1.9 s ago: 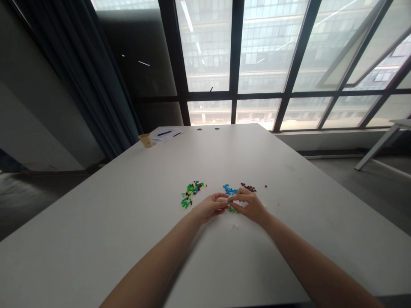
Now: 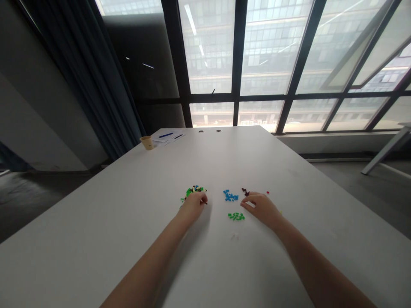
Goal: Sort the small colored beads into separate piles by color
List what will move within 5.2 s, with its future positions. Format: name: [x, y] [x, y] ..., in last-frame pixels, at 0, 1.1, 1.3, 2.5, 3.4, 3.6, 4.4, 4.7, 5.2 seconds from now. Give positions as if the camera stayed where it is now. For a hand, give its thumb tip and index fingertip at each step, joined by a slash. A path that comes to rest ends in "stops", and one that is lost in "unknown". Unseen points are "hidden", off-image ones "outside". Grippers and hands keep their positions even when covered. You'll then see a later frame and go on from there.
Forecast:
small pale yellow bead: hidden hidden hidden [220, 210] [229, 204] [229, 205] [267, 212] hidden hidden
left hand: [204, 204]/[208, 205] [197, 207]/[199, 202] [194, 206]/[198, 205] [216, 212]/[220, 211] [221, 211]/[220, 207] [214, 208]/[213, 205] [191, 214]/[194, 213] [194, 204]/[197, 206] [206, 199]/[208, 200]
right hand: [242, 203]/[241, 205] [253, 192]/[249, 192] [250, 195]/[248, 194] [235, 204]/[233, 202] [233, 207]/[229, 207] [233, 206]/[230, 207] [270, 211]/[267, 212] [270, 204]/[267, 206] [245, 201]/[240, 201]

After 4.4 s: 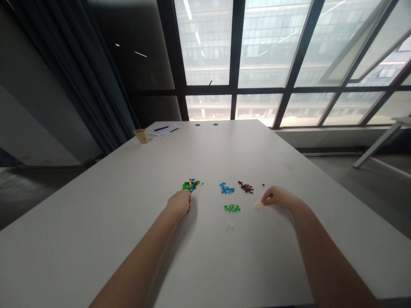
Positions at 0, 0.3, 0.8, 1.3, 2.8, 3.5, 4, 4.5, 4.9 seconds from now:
small blue bead: hidden hidden hidden hidden hidden hidden [222, 200] [225, 197] [230, 195]
left hand: [187, 206]/[190, 206] [190, 197]/[192, 199] [201, 192]/[204, 193] [222, 199]/[220, 191] [192, 200]/[195, 201] [214, 201]/[218, 199] [221, 200]/[224, 194] [213, 201]/[215, 196] [193, 198]/[195, 193]
right hand: [265, 203]/[262, 204] [265, 196]/[262, 198] [240, 193]/[235, 194] [232, 197]/[227, 198] [242, 200]/[235, 201] [231, 201]/[224, 200] [225, 201]/[223, 201] [228, 199]/[225, 199] [233, 195]/[230, 196]

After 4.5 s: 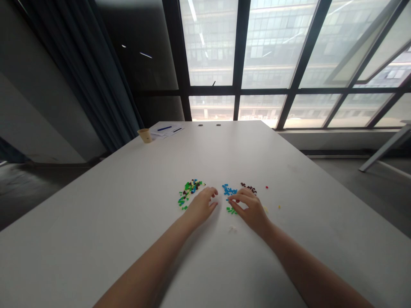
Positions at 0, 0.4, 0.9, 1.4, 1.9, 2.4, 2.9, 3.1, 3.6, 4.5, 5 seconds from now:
small blue bead: [228, 199] [234, 197] [236, 195] hidden hidden hidden hidden hidden hidden hidden hidden
small green bead: hidden hidden hidden hidden [223, 194] [225, 198] [233, 198] [230, 204] hidden hidden hidden
left hand: [215, 203]/[218, 197] [195, 199]/[198, 194] [187, 200]/[190, 197] [200, 194]/[202, 196] [223, 196]/[222, 195] [225, 197]/[224, 198] [217, 198]/[217, 196] [214, 199]/[213, 197] [194, 192]/[197, 195] [195, 192]/[196, 192] [217, 199]/[218, 188]
right hand: [231, 201]/[228, 201] [237, 197]/[233, 198] [239, 195]/[237, 197] [241, 189]/[240, 190] [235, 198]/[228, 194] [231, 201]/[225, 193] [235, 200]/[232, 198] [233, 205]/[231, 204] [239, 202]/[231, 203] [242, 197]/[235, 198] [242, 198]/[235, 198]

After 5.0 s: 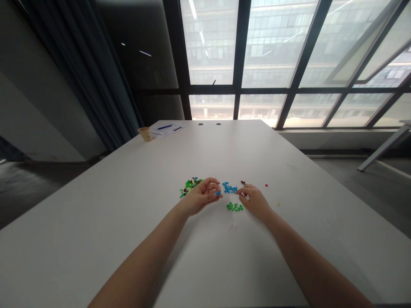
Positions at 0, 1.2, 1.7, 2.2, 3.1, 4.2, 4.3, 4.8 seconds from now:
small blue bead: [218, 193] [230, 193] hidden hidden hidden hidden hidden hidden
small dark brown bead: hidden hidden hidden hidden [229, 195] [233, 192] [244, 184] [257, 190]
left hand: [217, 195]/[218, 185] [221, 192]/[218, 190] [193, 195]/[197, 194] [192, 192]/[193, 191] [223, 194]/[225, 192] [225, 192]/[227, 198] [223, 191]/[226, 196] [221, 192]/[221, 194]
right hand: [241, 195]/[235, 195] [232, 194]/[230, 195] [235, 198]/[228, 197] [238, 195]/[231, 195] [243, 191]/[237, 190] [236, 192]/[234, 192] [247, 185]/[245, 186] [259, 190]/[259, 190]

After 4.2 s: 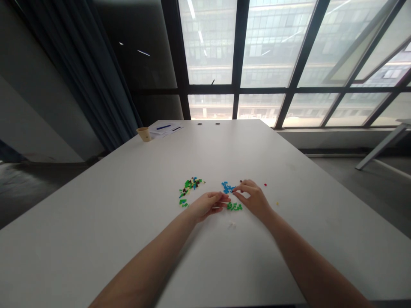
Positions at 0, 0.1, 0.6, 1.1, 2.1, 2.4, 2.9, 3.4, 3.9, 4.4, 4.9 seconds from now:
small dark brown bead: [232, 192] [244, 184] [256, 190] hidden hidden hidden hidden hidden hidden hidden hidden
long dark brown bead: hidden hidden hidden hidden [212, 184] [219, 188] [224, 194] [232, 197] [258, 188] [257, 188] hidden
left hand: [225, 192]/[227, 198] [223, 191]/[226, 197] [221, 193]/[221, 194] [189, 183]/[194, 181] [211, 185]/[213, 181] [219, 189]/[220, 185] [223, 195]/[224, 191] [229, 201]/[229, 198] [226, 198]/[226, 197] [188, 175]/[190, 172] [193, 184]/[196, 182]
right hand: [236, 192]/[234, 192] [247, 185]/[245, 186] [258, 190]/[258, 190] [252, 181]/[256, 191] [247, 185]/[253, 194] [246, 185]/[254, 194] [243, 188]/[244, 191] [234, 199]/[231, 194] [260, 190]/[257, 186] [259, 185]/[257, 186] [248, 187]/[247, 191]

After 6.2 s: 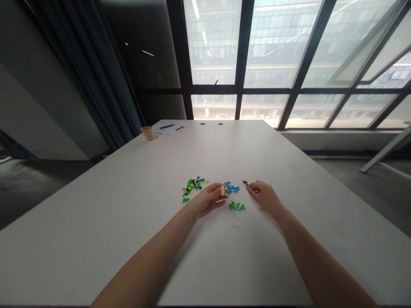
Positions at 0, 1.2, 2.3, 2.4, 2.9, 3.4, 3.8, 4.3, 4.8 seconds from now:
long pale yellow bead: [223, 191] [262, 201] hidden hidden hidden hidden hidden hidden hidden
small whitish bead: hidden hidden hidden hidden hidden hidden [222, 187] [225, 195] [229, 196]
left hand: [223, 190]/[224, 187] [229, 198]/[229, 197] [196, 183]/[200, 182] [196, 183]/[200, 183] [198, 184]/[201, 185] [207, 182]/[207, 181] [221, 187]/[221, 184] [222, 194]/[222, 192] [226, 197]/[227, 193]
right hand: [248, 187]/[246, 190] [267, 206]/[260, 200] [254, 193]/[255, 196] [253, 192]/[255, 196] [252, 193]/[254, 197] [251, 194]/[253, 197] [251, 195]/[252, 197] [250, 194]/[251, 197] [235, 200]/[230, 192]

